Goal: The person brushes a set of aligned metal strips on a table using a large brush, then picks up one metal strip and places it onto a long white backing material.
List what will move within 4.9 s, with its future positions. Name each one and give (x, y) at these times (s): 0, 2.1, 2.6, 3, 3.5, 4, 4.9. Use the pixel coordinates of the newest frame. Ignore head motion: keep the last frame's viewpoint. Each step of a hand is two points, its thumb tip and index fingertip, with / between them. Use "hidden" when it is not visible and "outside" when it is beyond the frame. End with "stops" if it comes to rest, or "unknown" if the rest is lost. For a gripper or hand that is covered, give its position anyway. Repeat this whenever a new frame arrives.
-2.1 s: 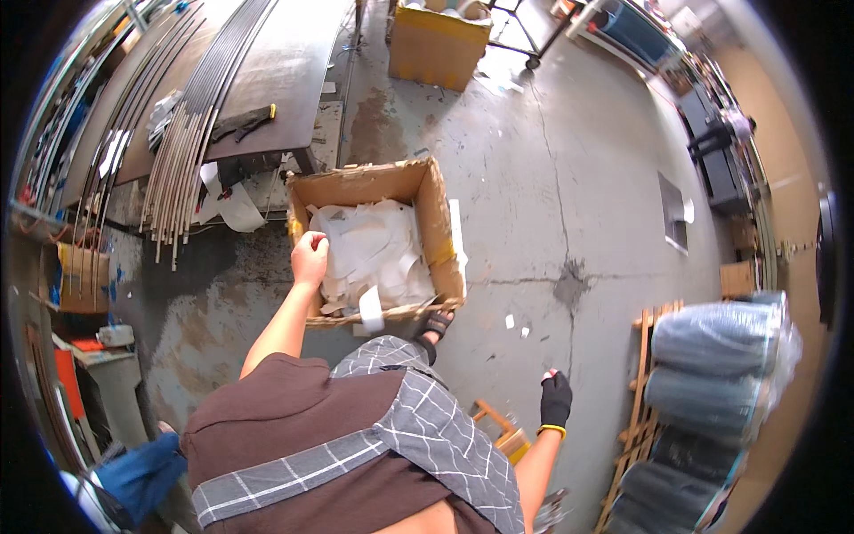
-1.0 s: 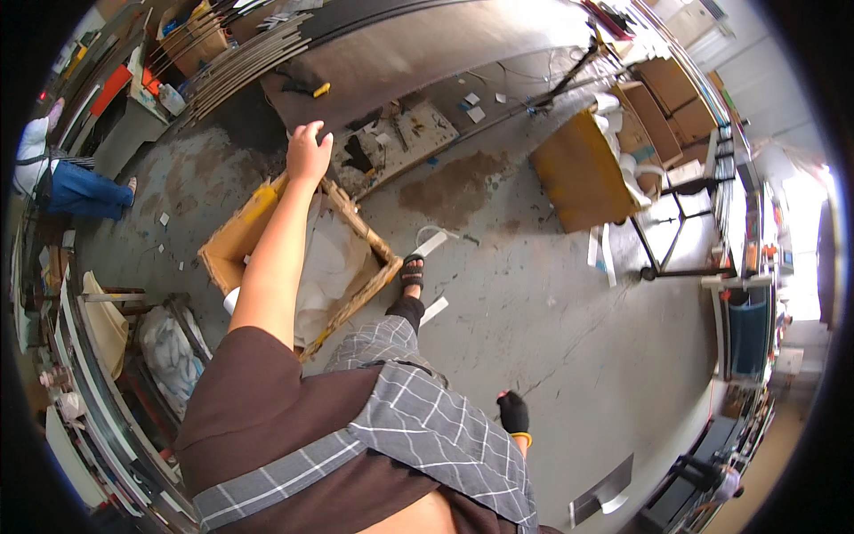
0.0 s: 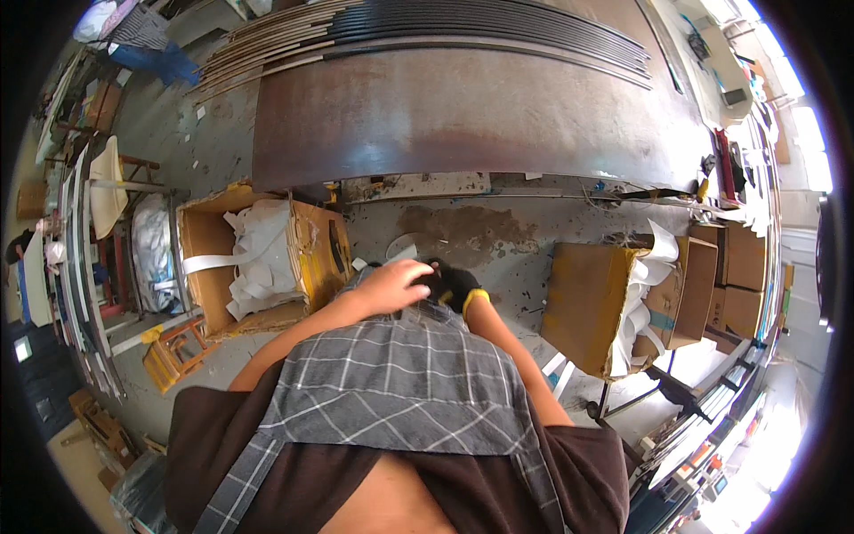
long black and tan metal strip: hidden (352, 57) (351, 56) (365, 70) (368, 77) (365, 86) (358, 85)
left hand: (421, 294)/(424, 272) (210, 134)/(216, 144) (199, 101)/(206, 110) (211, 109)/(217, 113) (213, 113)/(216, 126) (208, 124)/(216, 134) (180, 110)/(191, 120)
right hand: (428, 282)/(424, 274) (457, 93)/(458, 79) (419, 48)/(423, 33) (426, 51)/(440, 48) (437, 63)/(449, 63) (436, 69)/(448, 75) (434, 55)/(439, 43)

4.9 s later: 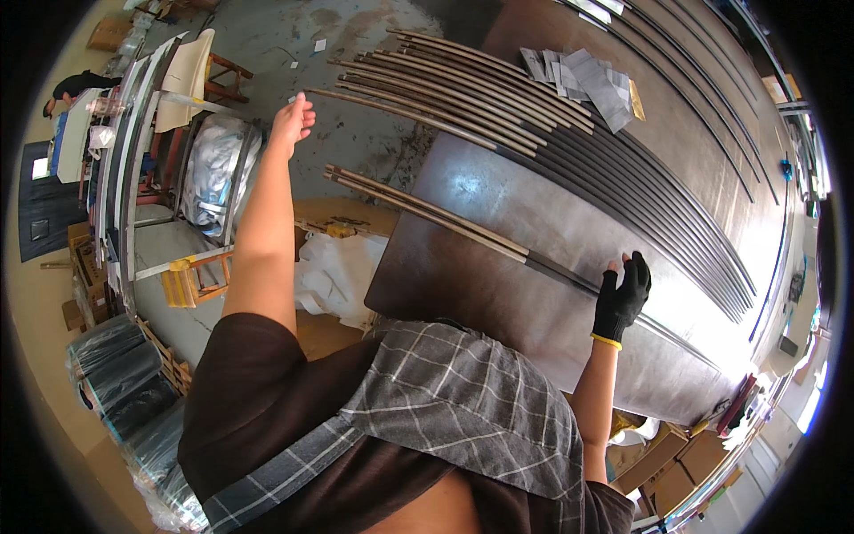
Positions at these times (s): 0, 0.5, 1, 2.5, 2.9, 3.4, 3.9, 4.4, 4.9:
long black and tan metal strip: (499, 150) (530, 188) (540, 238) (537, 248) stops
long black and tan metal strip: (536, 155) (536, 155) (536, 155) (547, 184) (549, 209) (541, 239) stops
long black and tan metal strip: hidden hidden hidden (538, 148) (538, 148) (538, 148) (538, 148) (546, 172) (545, 224)
left hand: (303, 94)/(313, 109) (328, 110)/(336, 112) (341, 147)/(344, 151) (347, 102)/(347, 116) (348, 119)/(351, 124) (340, 134)/(341, 142) (324, 89)/(332, 100) (346, 92)/(349, 103) (346, 132)/(346, 143)
right hand: (614, 265)/(627, 256) (615, 237)/(629, 242) (623, 274)/(628, 280) (617, 240)/(632, 229) (619, 251)/(631, 251) (610, 272)/(617, 280) (623, 251)/(637, 242) (614, 226)/(629, 216) (609, 258)/(622, 265)

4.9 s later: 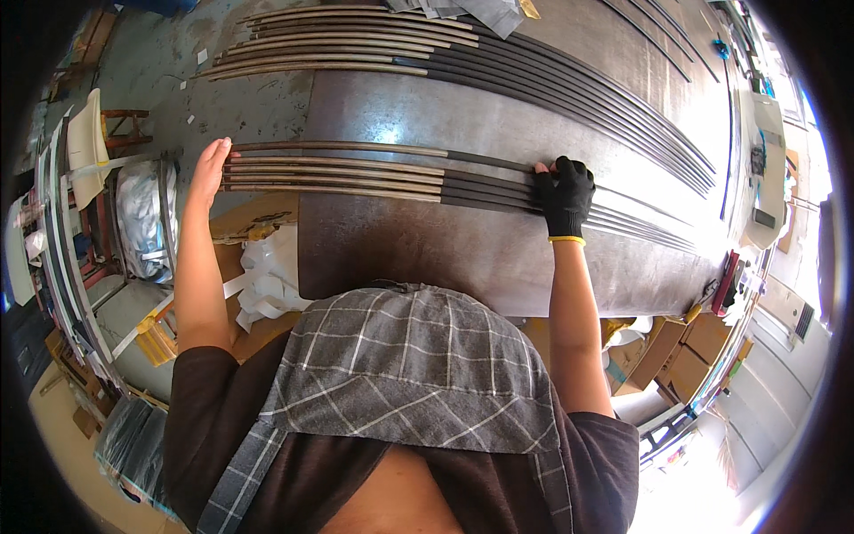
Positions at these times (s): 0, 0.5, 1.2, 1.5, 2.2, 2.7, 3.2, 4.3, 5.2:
long black and tan metal strip: hidden (435, 75) (462, 112) (461, 129) (454, 154) stops
long black and tan metal strip: hidden hidden (397, 61) (397, 61) (397, 61) (397, 61) (449, 109) (456, 148) (456, 148)
long black and tan metal strip: hidden hidden hidden hidden hidden hidden (439, 63) (437, 62) (457, 134)
left hand: (228, 139)/(234, 149) (218, 132)/(229, 139) (239, 96)/(242, 114) (231, 113)/(239, 120) (225, 134)/(233, 142) (192, 76)/(204, 82) (221, 103)/(228, 114) (215, 63)/(223, 71) (226, 115)/(236, 124)
right hand: (538, 168)/(555, 172) (543, 174)/(557, 174) (544, 135)/(558, 124) (544, 149)/(558, 147) (537, 175)/(550, 174) (528, 130)/(537, 96) (547, 138)/(561, 133) (527, 115)/(542, 84) (535, 154)/(550, 154)

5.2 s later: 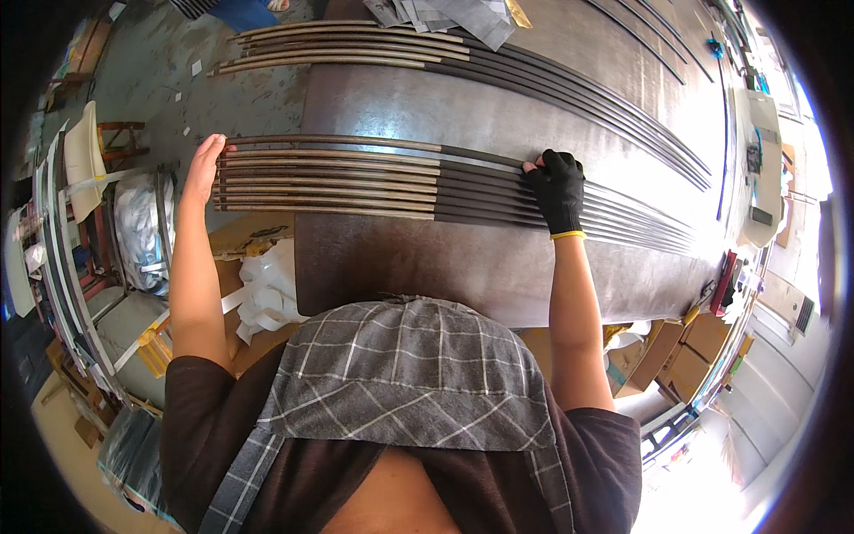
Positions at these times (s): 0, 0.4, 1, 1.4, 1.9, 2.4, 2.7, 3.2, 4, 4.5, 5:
long black and tan metal strip: (430, 65) (430, 65) (448, 96) (454, 137) (451, 147) stops
long black and tan metal strip: hidden hidden (445, 62) (445, 62) (445, 62) (444, 63) (447, 76) (450, 114) (452, 139) stops
long black and tan metal strip: hidden hidden hidden hidden (474, 62) (474, 62) (474, 62) (474, 62) (474, 62) (477, 83) (460, 120)
left hand: (219, 134)/(229, 144) (219, 133)/(227, 142) (219, 99)/(227, 104) (220, 127)/(228, 137) (214, 119)/(225, 131) (226, 63)/(231, 77) (221, 81)/(230, 82) (225, 100)/(231, 110) (222, 91)/(231, 104) (248, 73)/(253, 86) (231, 101)/(231, 119)
right hand: (527, 166)/(543, 165) (536, 170)/(548, 165) (536, 121)/(554, 112) (539, 156)/(555, 157) (542, 161)/(556, 155) (510, 123)/(534, 90) (521, 117)/(549, 87) (532, 133)/(547, 133) (539, 141)/(553, 132) (527, 104)/(542, 90) (514, 134)/(527, 134)

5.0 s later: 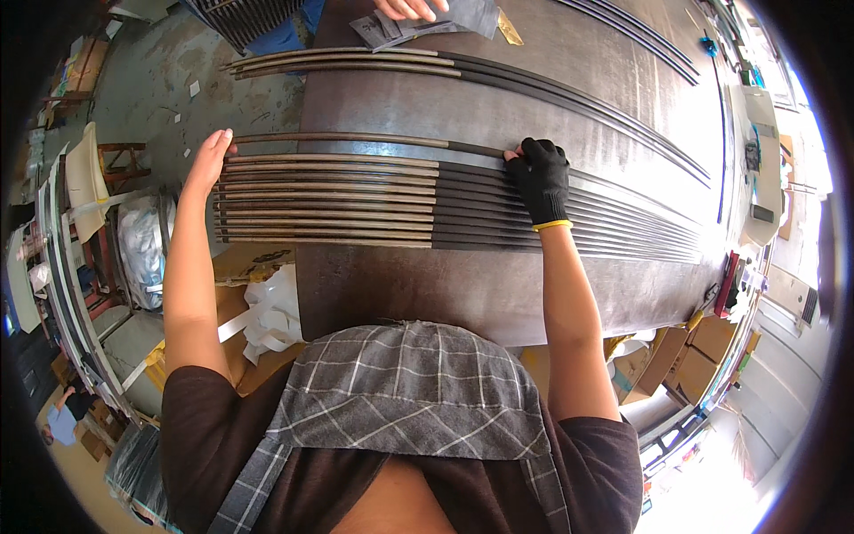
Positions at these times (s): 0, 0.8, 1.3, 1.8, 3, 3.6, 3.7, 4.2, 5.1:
long black and tan metal strip: (466, 75) (466, 75) (467, 90) (449, 139) (447, 148) stops
long black and tan metal strip: (459, 64) (459, 64) (459, 64) (459, 64) (464, 88) (450, 138) stops
long black and tan metal strip: (443, 55) (443, 55) (443, 55) (443, 55) (443, 55) (443, 55) (443, 55) (441, 57) (449, 131)
left hand: (229, 130)/(230, 148) (238, 71)/(248, 82) (242, 92)/(249, 99) (228, 127)/(234, 138) (239, 96)/(244, 105) (223, 126)/(228, 136) (220, 130)/(227, 138) (231, 62)/(235, 75) (226, 115)/(226, 130)
right hand: (509, 156)/(523, 155) (511, 114)/(533, 84) (537, 105)/(550, 104) (522, 154)/(538, 155) (517, 97)/(531, 94) (500, 144)/(516, 146) (501, 147)/(517, 149) (500, 80)/(513, 67) (504, 142)/(518, 142)

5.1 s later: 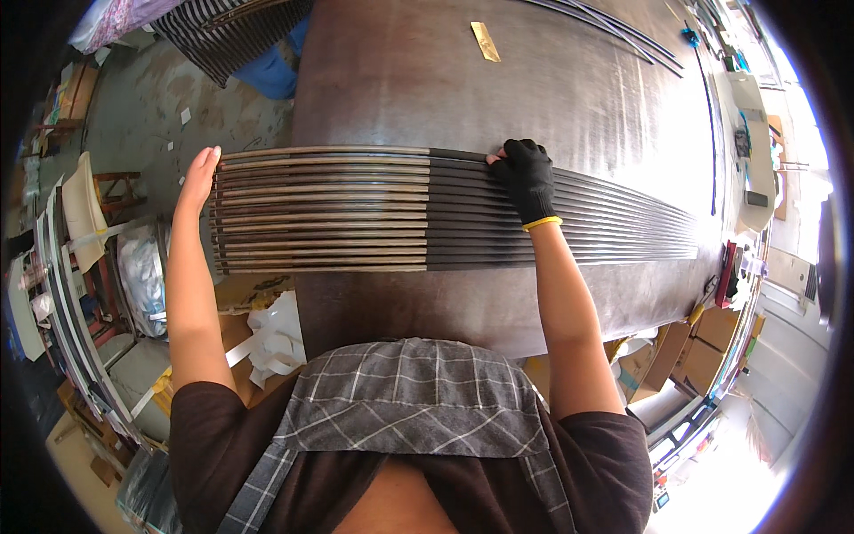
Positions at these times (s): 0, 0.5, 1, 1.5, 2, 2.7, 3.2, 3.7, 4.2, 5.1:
long black and tan metal strip: (438, 152) (438, 147) (417, 146) (437, 150) (437, 150) (437, 150) hidden hidden hidden hidden
left hand: (218, 147)/(220, 162) (218, 142)/(220, 159) (214, 154)/(209, 150) (477, 319)/(486, 304) (598, 301)/(607, 289) (663, 272)/(675, 259) (670, 252)/(680, 231) (687, 220)/(694, 198) (687, 184)/(688, 166) (690, 190)/(690, 171)
right hand: (492, 159)/(507, 157) (492, 155)/(507, 152) (479, 164)/(497, 150) (559, 337)/(589, 330) (578, 390)/(588, 387) (675, 329)/(682, 331) (695, 306)/(702, 306) (732, 276)/(739, 272) (752, 154)/(752, 154) (749, 126)/(749, 127)

